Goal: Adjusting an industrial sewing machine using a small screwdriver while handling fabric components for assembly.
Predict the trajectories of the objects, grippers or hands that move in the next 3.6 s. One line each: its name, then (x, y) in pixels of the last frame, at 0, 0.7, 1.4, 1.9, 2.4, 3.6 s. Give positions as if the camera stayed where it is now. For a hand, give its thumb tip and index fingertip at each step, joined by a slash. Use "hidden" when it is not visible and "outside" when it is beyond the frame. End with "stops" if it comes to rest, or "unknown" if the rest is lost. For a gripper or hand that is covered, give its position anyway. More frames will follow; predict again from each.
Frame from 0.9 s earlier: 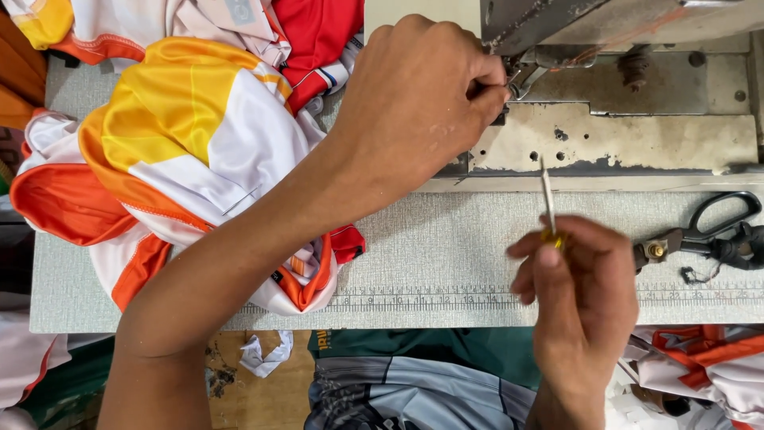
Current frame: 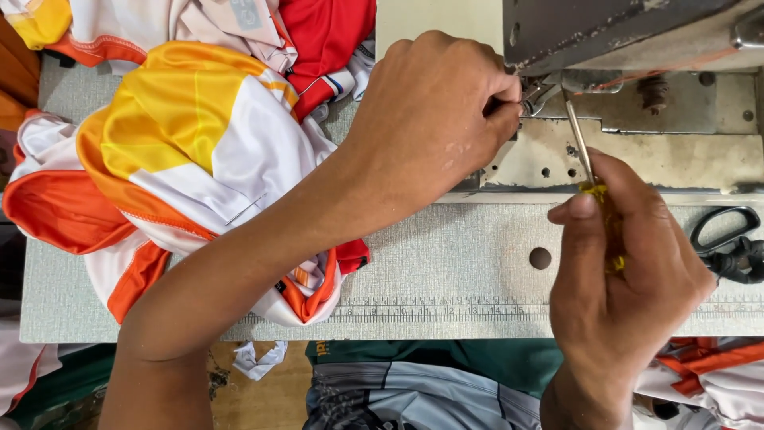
small yellow-handled screwdriver: (591, 179) (581, 178) (587, 184) (550, 136) (548, 128) (580, 276)
left hand: (501, 106)/(477, 137) (504, 97)/(485, 122) (509, 103)/(494, 119) (506, 110)/(488, 117) (501, 105)/(476, 117) (536, 100)/(493, 125)
right hand: (583, 188)/(588, 155) (578, 183)/(577, 148) (544, 150)/(564, 148) (544, 114)/(547, 118) (543, 119)/(545, 128) (541, 253)/(546, 242)

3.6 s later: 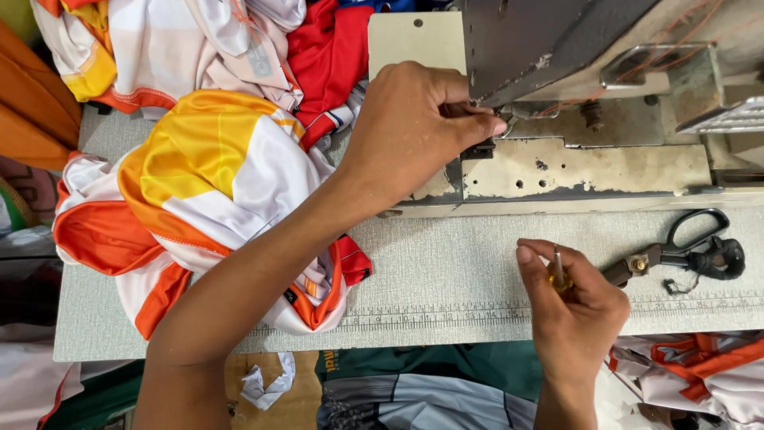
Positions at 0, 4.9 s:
small yellow-handled screwdriver: (559, 271) (503, 301)
left hand: (503, 123)/(469, 145) (467, 152)/(443, 139)
right hand: (524, 253)/(527, 243) (481, 288)/(485, 279)

